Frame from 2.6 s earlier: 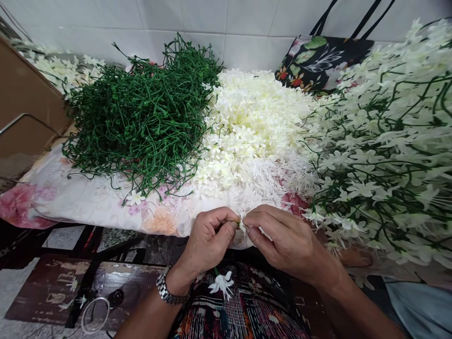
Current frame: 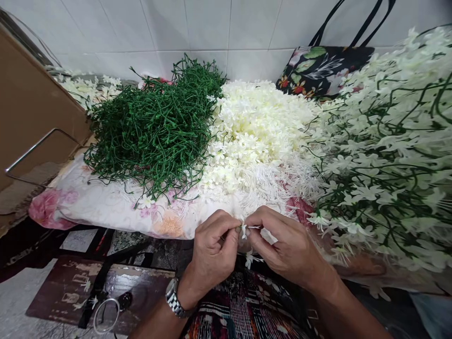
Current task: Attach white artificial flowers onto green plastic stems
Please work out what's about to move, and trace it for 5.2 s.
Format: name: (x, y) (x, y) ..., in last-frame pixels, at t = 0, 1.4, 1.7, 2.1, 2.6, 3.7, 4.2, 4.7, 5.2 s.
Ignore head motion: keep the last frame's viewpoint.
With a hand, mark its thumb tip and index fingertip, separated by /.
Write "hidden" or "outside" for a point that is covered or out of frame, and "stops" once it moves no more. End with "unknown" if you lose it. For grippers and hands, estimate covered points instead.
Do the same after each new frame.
green stem with white flowers: (243, 235) (238, 240) (239, 241) (236, 246) (237, 241) (241, 240) (241, 238) (238, 238) (232, 233)
left hand: (236, 226)/(246, 232) (238, 226)/(240, 242) (237, 226)/(239, 241) (241, 228)/(242, 240) (241, 228)/(243, 239) (238, 225)/(239, 238) (241, 225)/(243, 239) (237, 223)/(241, 240) (232, 217)/(234, 233)
right hand: (254, 227)/(246, 233) (251, 227)/(247, 230) (252, 225)/(248, 230) (252, 230)/(246, 233) (254, 229)/(249, 234) (254, 227)/(248, 231) (253, 230)/(249, 234) (248, 224)/(245, 230) (243, 218)/(239, 224)

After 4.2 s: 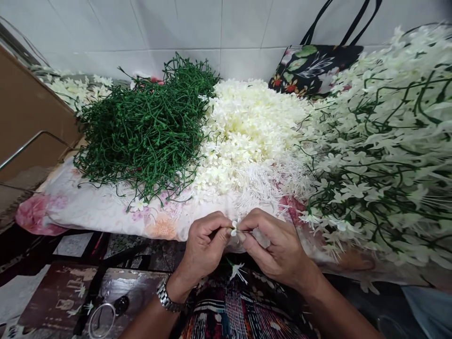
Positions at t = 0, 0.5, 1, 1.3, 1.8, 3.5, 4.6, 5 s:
green stem with white flowers: (233, 239) (230, 239) (225, 234) (227, 236) (234, 228) hidden hidden hidden
left hand: (233, 227)/(236, 240) (230, 224)/(233, 241) (224, 219)/(227, 234) (225, 219)/(226, 233) (230, 226)/(236, 238) (238, 209)/(245, 216) (190, 199)/(197, 202) (197, 201)/(203, 212)
right hand: (244, 231)/(241, 235) (240, 225)/(237, 231) (235, 219)/(231, 226) (235, 222)/(231, 225) (243, 225)/(240, 228) unknown

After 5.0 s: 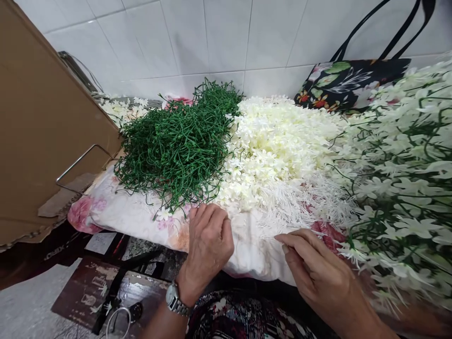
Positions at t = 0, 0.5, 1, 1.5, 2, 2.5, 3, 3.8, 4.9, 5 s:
white artificial flower: hidden (238, 226) (257, 232) (262, 236) (264, 238) (259, 237) stops
left hand: (221, 216)/(227, 228) (235, 222)/(232, 228) (256, 230)/(248, 237) (264, 234)/(251, 241) (265, 236)/(261, 235) (258, 236)/(253, 239) (258, 237)/(257, 242) (269, 241)/(260, 247) (197, 225)/(207, 226) (200, 232)/(210, 231)
right hand: (290, 248)/(276, 239) (282, 238)/(281, 243) (269, 228)/(266, 235) (272, 234)/(269, 238) (273, 238)/(270, 241) (273, 245)/(268, 245) (267, 238)/(263, 241) (268, 245)/(265, 248) stops

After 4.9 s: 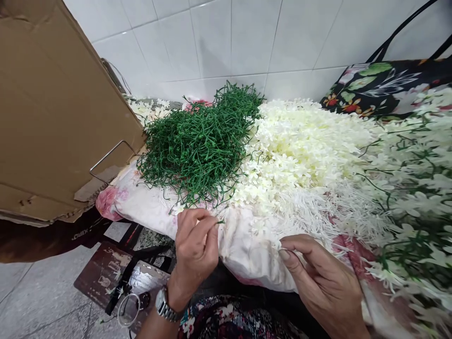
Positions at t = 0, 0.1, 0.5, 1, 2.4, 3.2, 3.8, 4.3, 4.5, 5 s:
white artificial flower: (278, 246) (276, 244) (296, 251) (285, 247) (277, 240) (284, 248) (287, 252) (282, 248) (281, 247) (285, 251)
green plastic stem: (214, 221) (221, 223) (254, 237) (274, 252) (264, 255) (271, 259) (275, 261) (273, 258) (272, 259) (270, 266)
left hand: (212, 221)/(223, 223) (215, 228)/(226, 229) (251, 234)/(255, 240) (282, 248)/(274, 252) (274, 243)/(270, 251) (273, 250)/(278, 256) (277, 252)/(282, 260) (276, 249)/(278, 261) (276, 248)/(277, 263) (282, 247)/(275, 254)
right hand: (285, 249)/(283, 252) (284, 249)/(280, 251) (297, 251)/(296, 255) (293, 248)/(291, 257) (283, 245)/(279, 240) (297, 253)/(289, 254) (295, 252)/(290, 259) (292, 249)/(286, 256) (291, 248)/(284, 257) (299, 255)/(293, 247)

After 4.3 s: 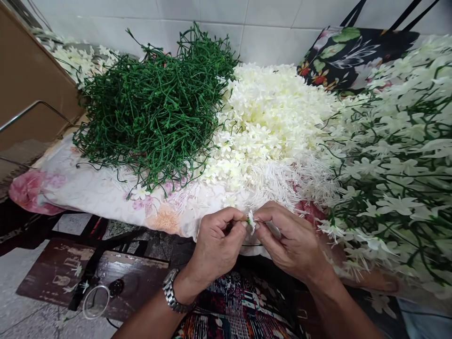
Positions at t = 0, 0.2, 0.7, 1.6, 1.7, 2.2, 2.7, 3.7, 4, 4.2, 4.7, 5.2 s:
white artificial flower: (251, 221) (250, 221) (253, 225) (254, 228) (253, 226) (255, 230) (251, 230) (247, 227) (247, 227) (246, 225) (227, 239) (198, 241)
green plastic stem: (242, 233) (241, 234) (239, 242) (242, 244) (241, 244) (244, 241) (243, 242) (238, 239) (239, 239) (238, 237) (239, 248) (211, 234)
left hand: (245, 223)/(247, 235) (245, 222)/(246, 236) (251, 222)/(245, 229) (248, 226)/(249, 237) (247, 226)/(247, 237) (246, 231)/(249, 243) (242, 231)/(242, 242) (243, 229)/(245, 235) (245, 228)/(242, 238) (248, 223)/(240, 232) (236, 249)/(227, 241) (222, 233)/(217, 235)
right hand: (260, 221)/(255, 229) (259, 220)/(253, 230) (267, 226)/(261, 221) (264, 225)/(253, 232) (263, 225)/(252, 232) (263, 227)/(257, 236) (261, 227)/(254, 234) (258, 227)/(251, 232) (258, 226)/(249, 233) (258, 224)/(250, 230) (262, 241)/(250, 248) (245, 216)/(234, 212)

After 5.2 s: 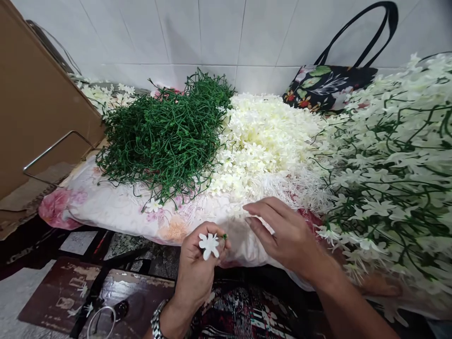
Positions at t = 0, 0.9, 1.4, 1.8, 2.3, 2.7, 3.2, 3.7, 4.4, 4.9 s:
white artificial flower: (209, 246) (226, 232) (219, 227) (217, 230) (215, 224) (219, 225) (229, 235) (226, 236) (226, 242) (225, 243)
green plastic stem: (220, 239) (234, 227) (226, 225) (226, 226) (224, 221) (228, 221) (237, 228) (235, 229) (236, 235) (238, 238)
white artificial flower: (239, 213) (245, 230) (236, 228) (235, 229) (232, 224) (236, 224) (246, 235) (245, 231) (247, 236) (250, 246)
left hand: (230, 238)/(226, 241) (241, 227)/(242, 227) (233, 225)/(231, 230) (233, 224)/(231, 228) (234, 221)/(227, 221) (233, 221)/(230, 222) (238, 227)/(240, 230) (239, 229)/(241, 230) (241, 234)/(243, 236) (247, 237)/(248, 240)
right hand: (249, 222)/(239, 219) (255, 224)/(252, 232) (272, 210)/(268, 217) (258, 209)/(255, 216) (269, 207)/(267, 216) (260, 224)/(261, 233) (262, 238)/(253, 242) (258, 229)/(249, 237) (256, 233)/(250, 238) (257, 240)/(252, 241)

